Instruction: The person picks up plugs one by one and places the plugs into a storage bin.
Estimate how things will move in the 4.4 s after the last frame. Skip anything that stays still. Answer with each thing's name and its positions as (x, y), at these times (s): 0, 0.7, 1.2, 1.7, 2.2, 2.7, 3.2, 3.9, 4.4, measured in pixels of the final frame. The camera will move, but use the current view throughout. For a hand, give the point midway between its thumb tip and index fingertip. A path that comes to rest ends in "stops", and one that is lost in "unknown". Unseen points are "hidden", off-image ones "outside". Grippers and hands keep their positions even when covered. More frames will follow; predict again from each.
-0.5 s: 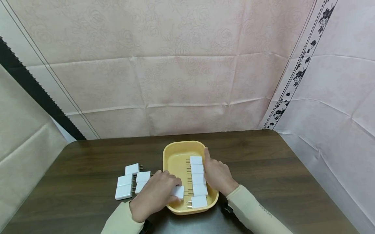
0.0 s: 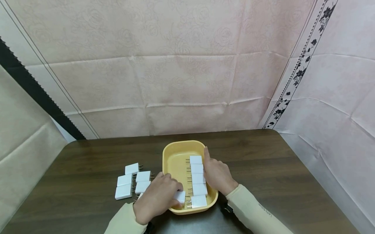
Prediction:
left hand: (180, 202) (179, 206) (179, 206) (179, 205) (180, 207) (180, 205) (179, 183) (154, 166) (147, 172)

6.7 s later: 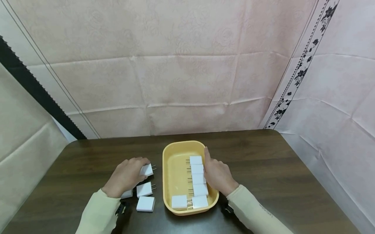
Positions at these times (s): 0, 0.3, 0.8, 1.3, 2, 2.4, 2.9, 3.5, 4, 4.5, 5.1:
white plug adapter: (146, 170) (147, 169) (150, 169) (155, 169) (166, 173) (170, 177) (174, 181) (177, 183) stops
left hand: (147, 171) (148, 170) (152, 169) (157, 169) (169, 174) (173, 177) (178, 182) (179, 184) stops

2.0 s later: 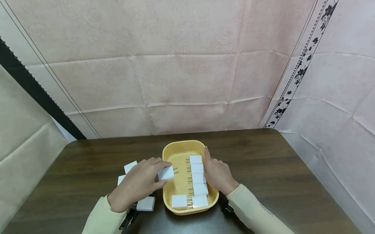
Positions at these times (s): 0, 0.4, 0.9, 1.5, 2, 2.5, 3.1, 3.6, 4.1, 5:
white plug adapter: (166, 173) (170, 177) (174, 181) (177, 183) (177, 184) (176, 183) (177, 184) (177, 185) stops
left hand: (168, 173) (173, 177) (177, 182) (179, 183) (179, 185) (179, 184) (179, 185) (178, 186) stops

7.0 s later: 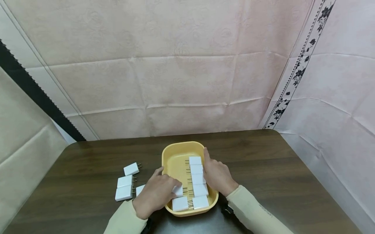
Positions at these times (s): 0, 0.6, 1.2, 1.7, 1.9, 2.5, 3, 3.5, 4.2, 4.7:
white plug adapter: (139, 190) (139, 190) (139, 190) (139, 190) (139, 190) (146, 190) (147, 189) (148, 189) (150, 185) (151, 183)
left hand: (177, 195) (176, 186) (172, 176) (159, 172) (157, 175) (150, 187) (150, 189) (151, 190) (152, 186) (153, 185)

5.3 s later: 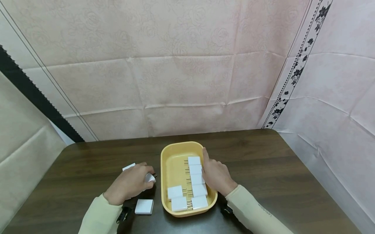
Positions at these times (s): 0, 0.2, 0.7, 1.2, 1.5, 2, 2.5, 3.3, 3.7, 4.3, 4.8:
white plug adapter: (149, 179) (149, 178) (150, 175) (151, 172) (152, 171) (158, 170) (166, 171) (175, 176) (175, 179) (176, 182) (176, 182)
left hand: (152, 180) (153, 179) (154, 174) (154, 171) (156, 170) (162, 165) (170, 167) (179, 174) (180, 177) (180, 180) (179, 181)

